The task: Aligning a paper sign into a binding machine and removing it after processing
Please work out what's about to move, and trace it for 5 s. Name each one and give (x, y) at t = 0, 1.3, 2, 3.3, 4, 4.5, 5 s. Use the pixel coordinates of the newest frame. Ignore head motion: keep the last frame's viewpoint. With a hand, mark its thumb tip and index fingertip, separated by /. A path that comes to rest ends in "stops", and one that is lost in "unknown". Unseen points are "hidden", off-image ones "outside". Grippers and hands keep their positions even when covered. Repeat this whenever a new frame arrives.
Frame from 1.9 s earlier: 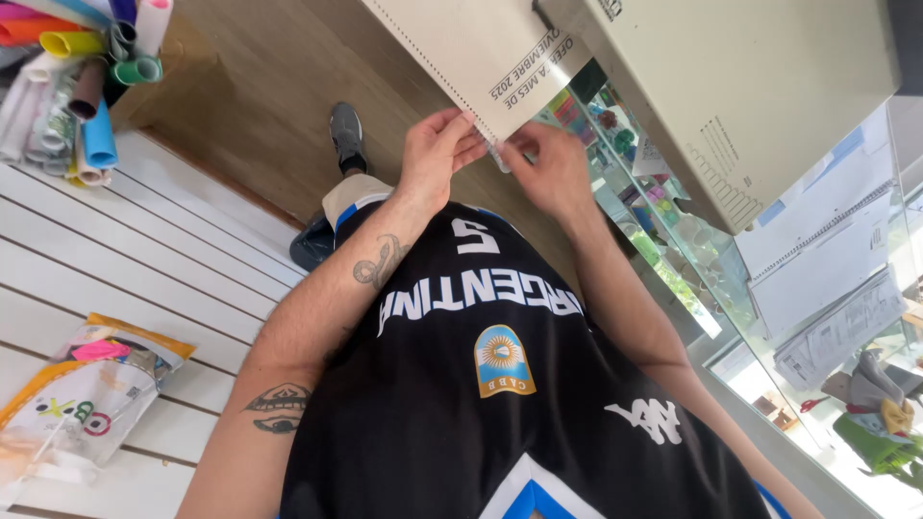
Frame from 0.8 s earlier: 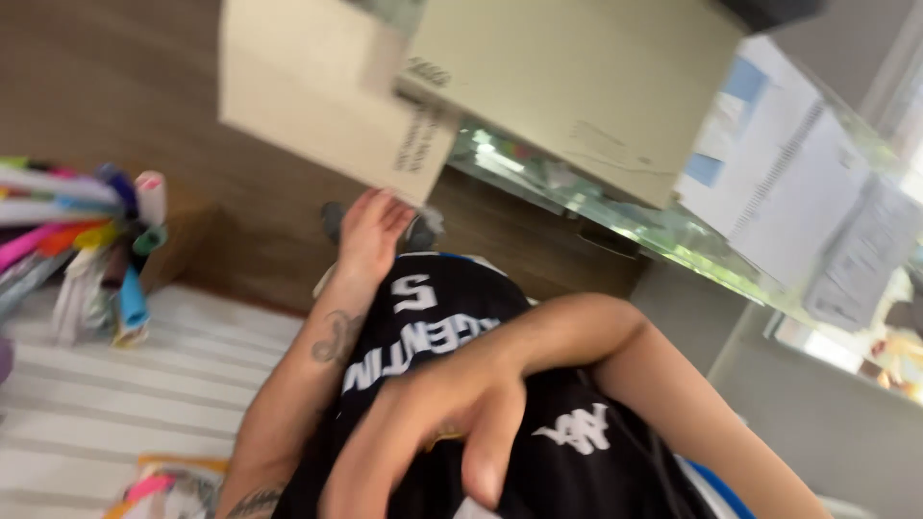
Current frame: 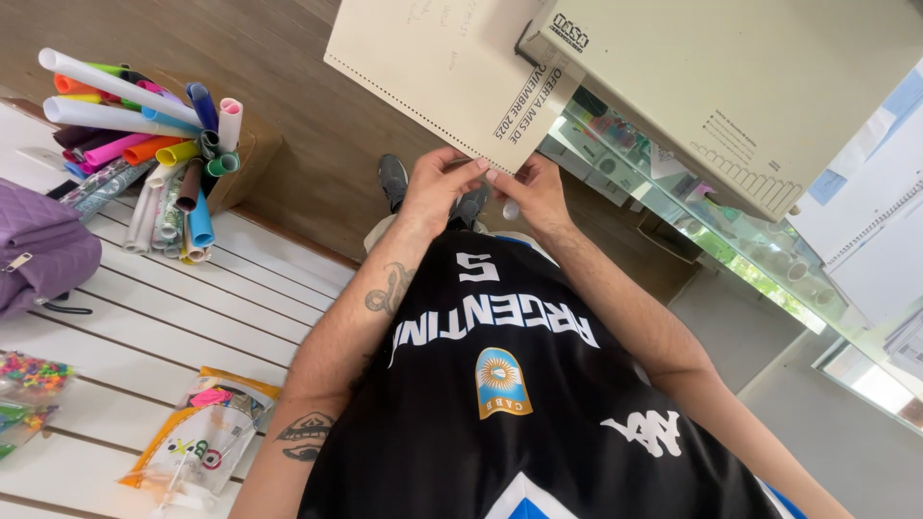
cream hole-punched paper sign: (454, 65) (451, 46) (447, 53) (445, 57) (445, 67) stops
clear plastic spiral coil: (509, 202) (494, 205) hidden hidden (493, 177) stops
left hand: (488, 158)/(481, 154) (485, 162)/(474, 152) (482, 168)/(477, 147) (484, 170)/(478, 148) (472, 159)/(468, 143) (477, 148)/(472, 147) (470, 169)/(467, 152)

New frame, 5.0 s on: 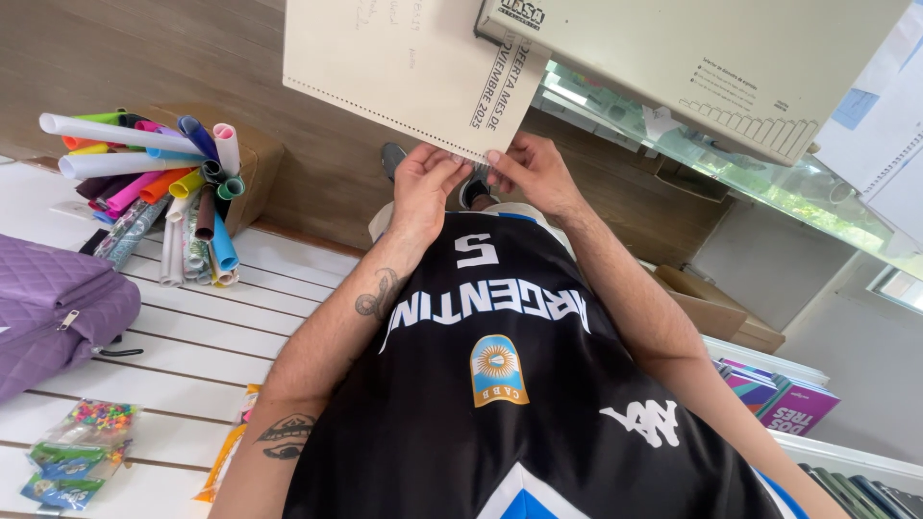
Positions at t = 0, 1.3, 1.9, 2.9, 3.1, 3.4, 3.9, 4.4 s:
clear plastic spiral coil: (485, 167) (482, 164) (494, 174) (494, 168) (499, 177) (496, 177) (505, 187) (495, 172)
left hand: (460, 157)/(453, 141) (458, 138)/(454, 139) (464, 149)/(453, 132) (458, 151)/(454, 136) (456, 147)/(453, 137) (460, 144)/(458, 135) (463, 156)/(461, 137) (460, 156)/(457, 138)
right hand: (486, 155)/(490, 165) (483, 165)/(488, 172) (481, 174)/(490, 170) (491, 164)/(492, 171) stops

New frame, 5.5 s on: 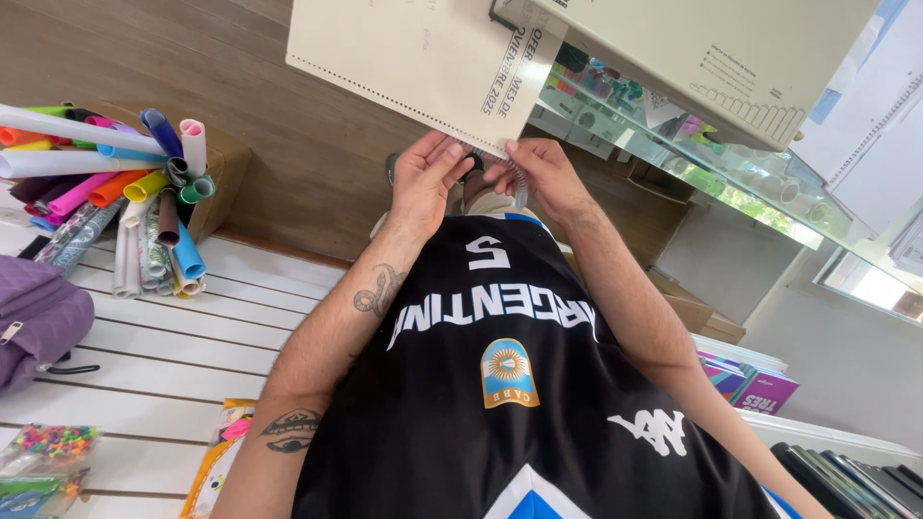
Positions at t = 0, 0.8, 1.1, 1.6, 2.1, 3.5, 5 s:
clear plastic spiral coil: (515, 174) (511, 172) (513, 173) (515, 173) (511, 171) (500, 162) (501, 166)
left hand: (462, 146)/(455, 127) (450, 131)/(447, 120) (452, 129)/(447, 124) (455, 142)/(450, 132) (458, 123)/(449, 120) (451, 122)/(451, 137) (435, 122)/(442, 126)
right hand: (504, 143)/(490, 159) (499, 152)/(493, 150) (499, 153)/(492, 150) (500, 153)/(494, 152) (492, 161)/(490, 151) (481, 160)/(486, 151) (481, 154)/(485, 150)

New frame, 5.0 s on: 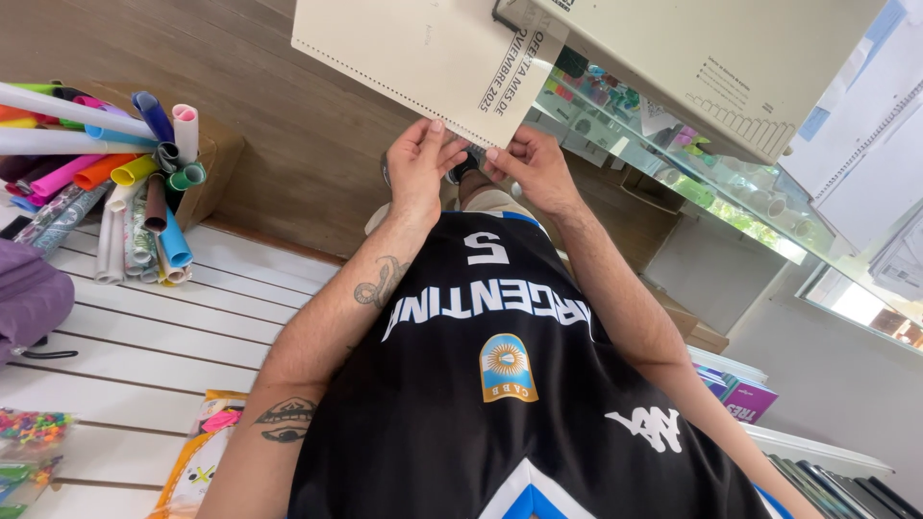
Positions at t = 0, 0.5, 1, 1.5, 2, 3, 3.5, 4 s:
left hand: (440, 118)/(446, 122) (448, 122)/(451, 114) (455, 119)/(457, 111) (449, 122)/(448, 112) (447, 121)/(443, 122) (458, 109)/(463, 105) (449, 116)/(451, 108) (442, 107)/(441, 118)
right hand: (484, 152)/(489, 148) (495, 137)/(484, 158) (495, 133)/(493, 158) (482, 156)/(491, 146) (484, 155)/(493, 145) (489, 134)/(488, 152) (486, 148)/(491, 150) (480, 153)/(487, 150)

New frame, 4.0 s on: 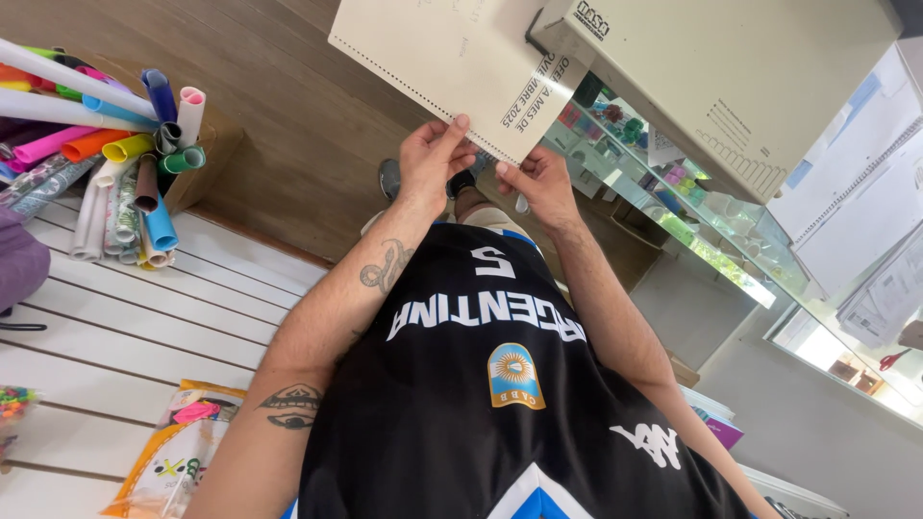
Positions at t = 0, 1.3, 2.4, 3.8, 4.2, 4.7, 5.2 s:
right hand: (494, 163)/(500, 161) (499, 158)/(502, 160) (500, 155)/(501, 162) (514, 147)/(503, 160) (501, 163)/(503, 157) stops

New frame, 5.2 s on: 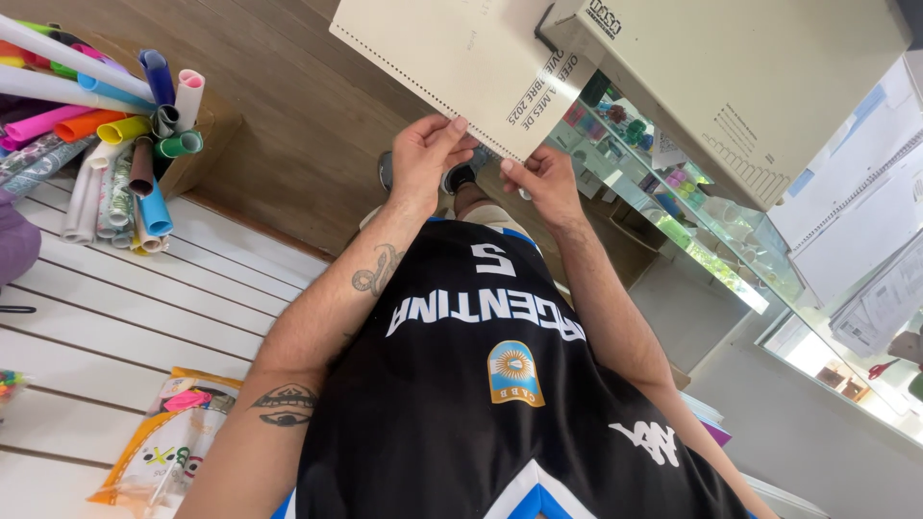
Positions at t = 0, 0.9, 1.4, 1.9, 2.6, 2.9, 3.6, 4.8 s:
cream hole-punched paper sign: (461, 55) (467, 54) (463, 55) (465, 53) (466, 53) (466, 53) (465, 52) (479, 43)
left hand: (464, 119)/(462, 119) (451, 104)/(453, 117) (459, 109)/(460, 110) (454, 119)/(454, 109) (449, 107)/(457, 106) (451, 101)/(452, 110) (478, 118)/(467, 120) (455, 90)/(449, 102)
right hand: (500, 163)/(506, 161) (496, 166)/(507, 151) (516, 142)/(497, 174) (512, 145)/(496, 168) (508, 147)/(497, 165) (491, 163)/(507, 140) (492, 154)/(500, 158) (505, 158)/(506, 168)

